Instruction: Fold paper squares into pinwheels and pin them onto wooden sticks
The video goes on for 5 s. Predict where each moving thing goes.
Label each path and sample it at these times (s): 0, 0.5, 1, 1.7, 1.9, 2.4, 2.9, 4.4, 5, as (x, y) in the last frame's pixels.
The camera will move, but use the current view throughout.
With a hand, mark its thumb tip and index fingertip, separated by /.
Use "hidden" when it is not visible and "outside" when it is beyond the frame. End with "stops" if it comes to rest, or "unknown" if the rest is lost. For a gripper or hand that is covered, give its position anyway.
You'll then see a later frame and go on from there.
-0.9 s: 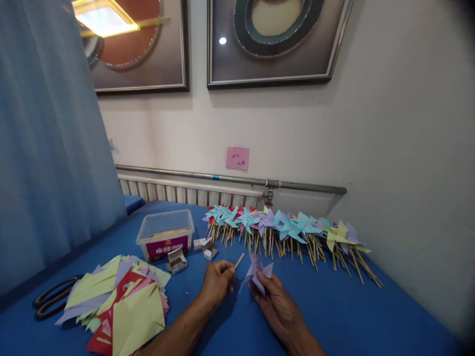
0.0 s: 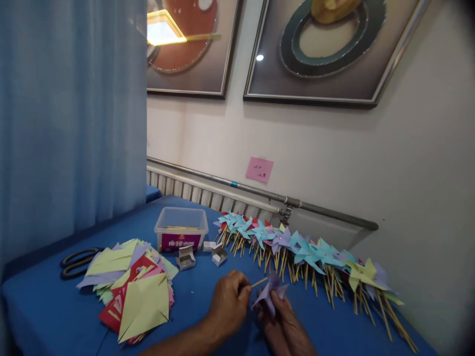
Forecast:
purple paper pinwheel: (270, 291) (269, 289) (272, 295) (269, 290) (267, 289) (264, 289) (263, 290) (261, 289) (261, 285)
thin wooden stick: (255, 285) (253, 297) hidden hidden hidden hidden hidden hidden hidden
left hand: (247, 288)/(249, 296) (253, 295)/(252, 302) (262, 297)/(260, 307) (257, 299)/(253, 308) (257, 296)/(249, 306) (255, 295)/(249, 305) (251, 294)/(246, 304) (247, 292)/(247, 301) (245, 291)/(248, 298)
right hand: (270, 289)/(267, 283) (270, 288)/(269, 287) (273, 290)/(273, 286) (269, 288)/(265, 282) (268, 288)/(265, 284) (266, 288)/(263, 284) (264, 289)/(263, 286) (256, 291)/(260, 288) (257, 291)/(260, 289)

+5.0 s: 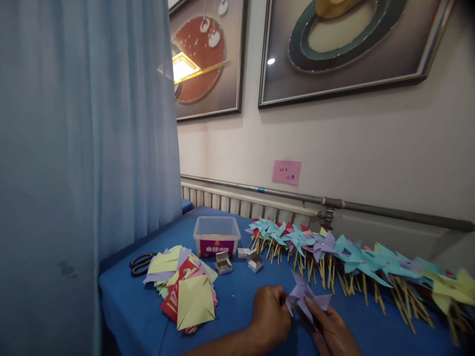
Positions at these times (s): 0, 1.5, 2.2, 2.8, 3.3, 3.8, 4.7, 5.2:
purple paper pinwheel: (305, 295) hidden (305, 303) (306, 297) (324, 300) (325, 298) (303, 270) (309, 271)
thin wooden stick: hidden hidden hidden hidden (307, 319) (306, 321) (295, 297) (301, 299)
left hand: (288, 301)/(293, 309) (294, 310)/(294, 321) (292, 313)/(294, 321) (299, 314)/(294, 318) (288, 318)/(293, 327) (289, 327)/(293, 334) (283, 306)/(286, 318) (284, 307)/(288, 322)

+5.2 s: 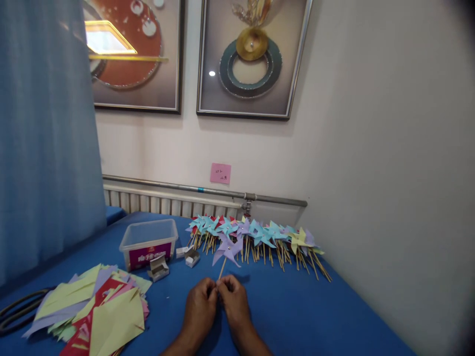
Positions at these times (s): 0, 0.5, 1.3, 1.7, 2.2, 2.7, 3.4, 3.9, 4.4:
purple paper pinwheel: (228, 249) (269, 238) (275, 233) stops
thin wooden stick: (221, 273) (269, 256) (278, 256) (278, 256) (278, 256) (278, 256) (278, 256) hidden hidden
pale yellow paper square: (117, 322) (117, 322) (117, 322) (117, 322) (117, 320) (153, 280) (222, 277) (222, 279) (223, 282)
left hand: (213, 286)/(215, 297) (217, 295)/(219, 302) (217, 297)/(221, 301) (196, 333)/(199, 335) (93, 306)/(96, 311) (146, 288)/(156, 286) (210, 268)/(210, 265) (214, 269)/(208, 272) (209, 274)/(214, 278)
right hand: (218, 280)/(219, 288) (268, 263)/(265, 270) (280, 258)/(279, 259) (213, 283)/(215, 281) (199, 305)/(198, 302) (185, 301)/(176, 305) (223, 271)/(220, 266) (220, 274)/(220, 269) (218, 276)/(218, 274)

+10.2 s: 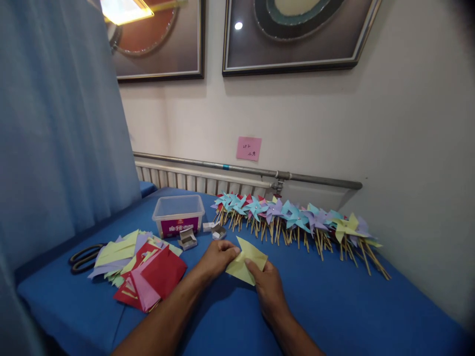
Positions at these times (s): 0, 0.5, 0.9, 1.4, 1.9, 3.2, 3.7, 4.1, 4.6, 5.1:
left hand: (241, 250)/(237, 257) (245, 258)/(238, 261) (245, 257)/(235, 260) (243, 254)/(234, 259) (243, 256)/(235, 260) (244, 258)/(235, 259) (245, 258)/(236, 260) (248, 253)/(240, 259) (245, 254)/(238, 260) (246, 260)/(238, 260)

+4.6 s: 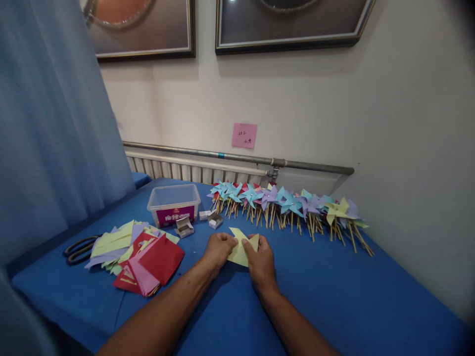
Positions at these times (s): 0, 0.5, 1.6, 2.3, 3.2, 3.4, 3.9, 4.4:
pale yellow paper square: (242, 246) (241, 246) (237, 242) (238, 244) (237, 247) (237, 247) (229, 237) (231, 235)
left hand: (242, 238)/(234, 244) (243, 244)/(235, 244) (237, 240)/(231, 241) (241, 242)/(233, 243) (242, 245)/(231, 243) (241, 244)/(232, 242) (228, 232)/(224, 232) unknown
right hand: (242, 237)/(247, 237) (240, 236)/(246, 237) (240, 238)/(241, 235) (239, 239)/(243, 235) (235, 241)/(240, 234) (235, 241)/(241, 234) (236, 249)/(237, 232) (237, 239)/(236, 246)

